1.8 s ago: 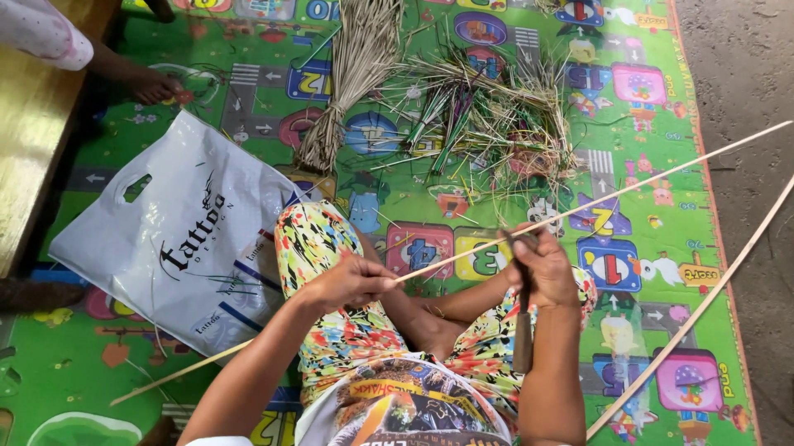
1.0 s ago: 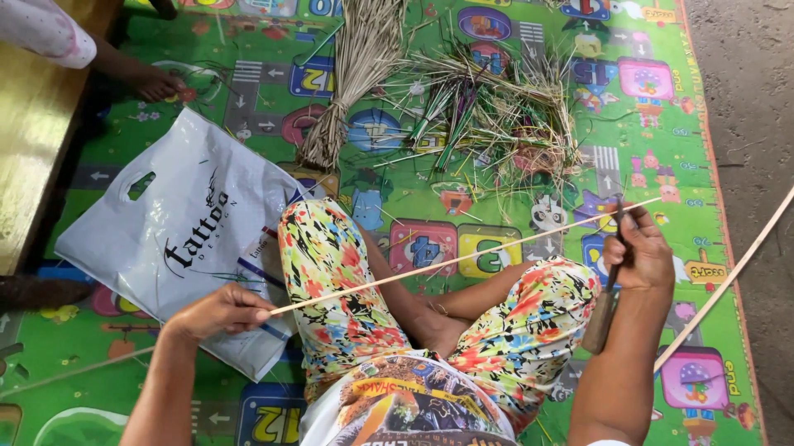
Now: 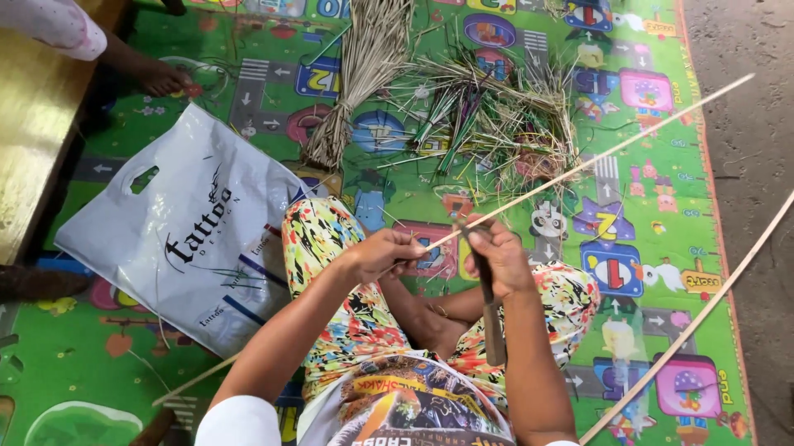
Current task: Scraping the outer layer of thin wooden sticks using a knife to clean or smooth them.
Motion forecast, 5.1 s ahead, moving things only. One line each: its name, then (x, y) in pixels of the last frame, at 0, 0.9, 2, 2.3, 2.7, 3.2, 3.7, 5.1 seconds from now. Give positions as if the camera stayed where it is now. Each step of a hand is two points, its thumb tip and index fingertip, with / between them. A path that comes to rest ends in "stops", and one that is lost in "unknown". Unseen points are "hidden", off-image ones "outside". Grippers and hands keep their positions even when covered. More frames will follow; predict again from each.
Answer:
long thin wooden stick: (457, 233) (388, 272) (407, 245) (415, 247) (408, 254) (367, 275) (318, 299) (388, 267)
curved knife: (488, 292) (552, 281) (480, 292) (481, 293) (475, 300) (514, 286) (557, 270) (479, 298)
left hand: (423, 249)/(419, 257) (358, 282)/(358, 288) (431, 246)/(433, 246) (441, 247)/(445, 248) (420, 252)/(423, 257) (377, 273)/(381, 282) (314, 302)/(319, 313) (443, 244)/(442, 247)
right hand: (470, 236)/(470, 219) (550, 223)/(552, 208) (454, 239)/(454, 217) (456, 245)/(455, 227) (447, 252)/(447, 233) (496, 232)/(499, 215) (553, 209)/(553, 192) (453, 246)/(454, 229)

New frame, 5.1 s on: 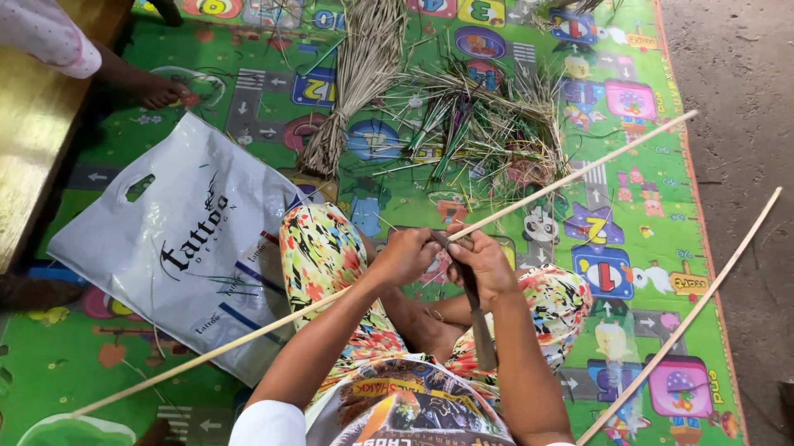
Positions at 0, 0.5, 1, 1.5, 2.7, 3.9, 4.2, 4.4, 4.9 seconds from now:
long thin wooden stick: (385, 269) (371, 281) (308, 300) (275, 308) (391, 280) (360, 277) (391, 282) (392, 283) (379, 296)
curved knife: (474, 299) (513, 284) (571, 274) (603, 267) (500, 280) (539, 269) (497, 277) (473, 301) (505, 284)
left hand: (438, 246)/(437, 249) (414, 266)/(418, 269) (314, 302)/(326, 306) (248, 318)/(261, 317) (436, 258)/(437, 261) (387, 272)/(391, 271) (427, 263)/(425, 267) (440, 255)/(435, 257) (420, 279)/(417, 283)
right hand: (448, 247)/(449, 231) (496, 230)/(495, 214) (575, 214)/(571, 201) (613, 203)/(609, 192) (483, 226)/(481, 214) (547, 210)/(547, 203) (486, 221)/(485, 212) (453, 246)/(452, 236) (495, 226)/(495, 219)

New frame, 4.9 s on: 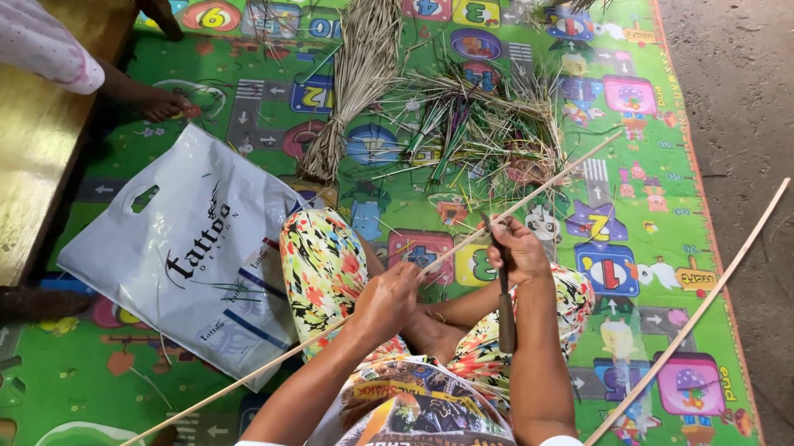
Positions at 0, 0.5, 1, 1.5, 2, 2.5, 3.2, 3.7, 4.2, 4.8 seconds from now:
long thin wooden stick: (378, 299) (326, 329) (358, 294) (363, 302) (329, 319) (215, 227) (176, 134) (471, 227) (522, 281) (542, 288)
curved knife: (504, 284) (573, 257) (506, 289) (496, 293) (550, 272) (607, 271) (530, 275) (474, 280) (567, 315) (561, 339)
left hand: (419, 281)/(415, 285) (352, 320)/(349, 322) (409, 270)/(406, 270) (419, 278)/(422, 277) (358, 307)/(369, 300) (226, 229)/(222, 220) (176, 133)/(169, 135) (448, 240)/(451, 242) (480, 306)/(483, 304) (559, 298)/(555, 302)
right hand: (492, 226)/(493, 219) (578, 201)/(572, 197) (491, 227)/(495, 220) (480, 235)/(481, 228) (551, 214)/(548, 211) (637, 213)/(629, 212) (540, 219)/(532, 207) (479, 225)/(482, 226) (567, 260)/(571, 262) (554, 286)/(559, 284)

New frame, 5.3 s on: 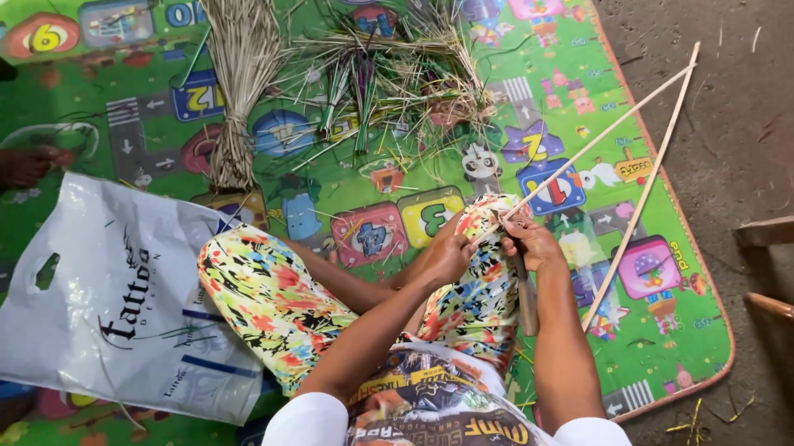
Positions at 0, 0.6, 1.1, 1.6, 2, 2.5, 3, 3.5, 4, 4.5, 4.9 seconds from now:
long thin wooden stick: (484, 235) (453, 267) (405, 298) (430, 275) (449, 262) (404, 284) (354, 332) (271, 370) (320, 278) (465, 258) (446, 269)
left hand: (479, 253)/(477, 256) (425, 302)/(428, 303) (319, 369)/(309, 387) (471, 260)/(469, 253) (497, 236)/(490, 228) (442, 278)/(442, 274) (354, 339)/(344, 354) (212, 410)/(206, 430) (325, 285)/(331, 286) (507, 235)/(507, 234) (480, 251)/(480, 249)
right hand: (501, 224)/(503, 218) (501, 228)/(505, 220) (505, 223)/(509, 222) (506, 224)/(509, 225) (504, 223)/(509, 224) (509, 222)/(513, 220) (511, 223)/(517, 215) (514, 220)/(512, 214) (517, 218)/(514, 211) (509, 232)/(509, 226) (504, 231)/(504, 223)

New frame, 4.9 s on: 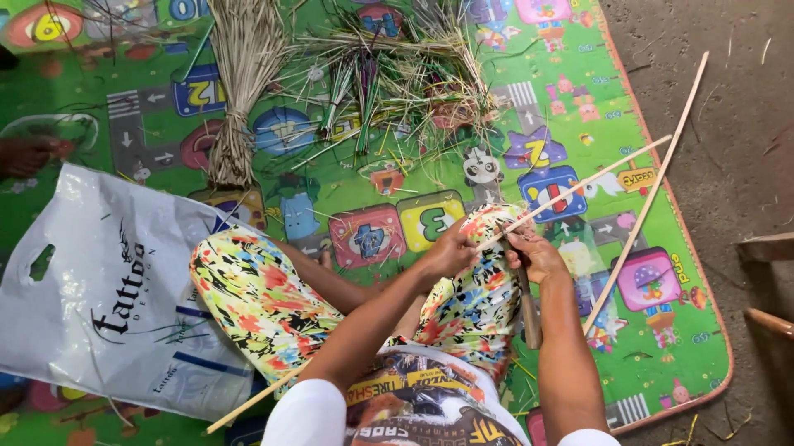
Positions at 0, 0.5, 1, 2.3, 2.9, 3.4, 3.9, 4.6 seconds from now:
long thin wooden stick: (447, 273) (410, 291) (378, 316) (353, 331) (281, 354) (360, 300) (351, 308) (279, 345)
curved knife: (525, 285) (524, 282) (524, 277) (524, 277) (526, 272) (460, 297) (478, 283) (533, 232)
left hand: (481, 256)/(481, 253) (418, 287)/(421, 287) (385, 303)/(391, 305) (413, 299)/(417, 297) (283, 355)/(287, 365) (399, 265)/(403, 264) (368, 288)/(372, 286) (275, 347)/(279, 356)
right hand: (507, 237)/(507, 229) (507, 235)/(509, 228) (510, 230)/(510, 225) (509, 231)/(510, 225) (516, 223)/(520, 220) (426, 245)/(423, 233) (446, 232)/(445, 219) (521, 172)/(515, 163)

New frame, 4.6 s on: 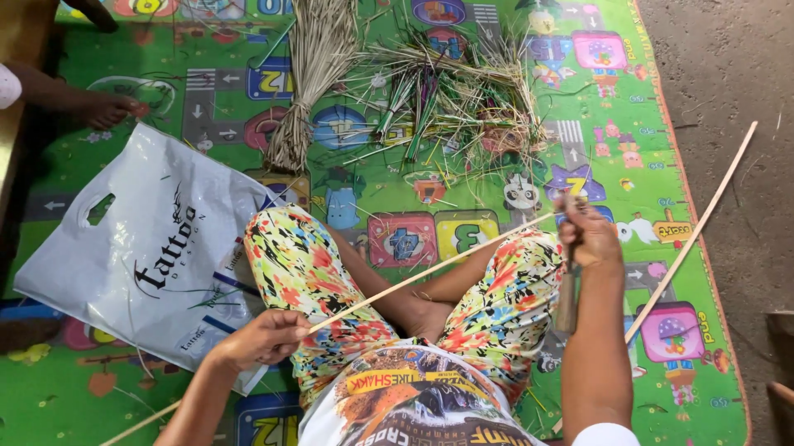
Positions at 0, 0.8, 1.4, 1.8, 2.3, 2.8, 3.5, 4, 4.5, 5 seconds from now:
long thin wooden stick: (310, 330) (367, 310) (335, 334) (292, 327) (296, 303) (283, 305) (284, 303) (293, 299) (359, 293) (364, 279)
curved knife: (569, 265) (485, 293) (527, 254) (576, 211) (583, 187) (531, 256) (471, 364) (497, 341) (513, 334) (542, 231)
left hand: (305, 331)/(307, 341) (416, 276)/(421, 273) (357, 323)/(362, 332) (311, 316)/(320, 321) (311, 293)/(320, 291) (296, 291)/(307, 288) (303, 294)/(308, 291) (314, 283)/(320, 285) (404, 262)/(412, 264) (394, 253)/(398, 252)
right hand: (566, 205)/(561, 197) (459, 239)/(456, 232) (514, 199)/(513, 195) (572, 152)/(572, 139) (522, 168)/(527, 137) (532, 181)/(524, 180) (450, 316)/(446, 307) (507, 289)/(501, 281) (500, 311)/(491, 289) (529, 221)/(535, 217)

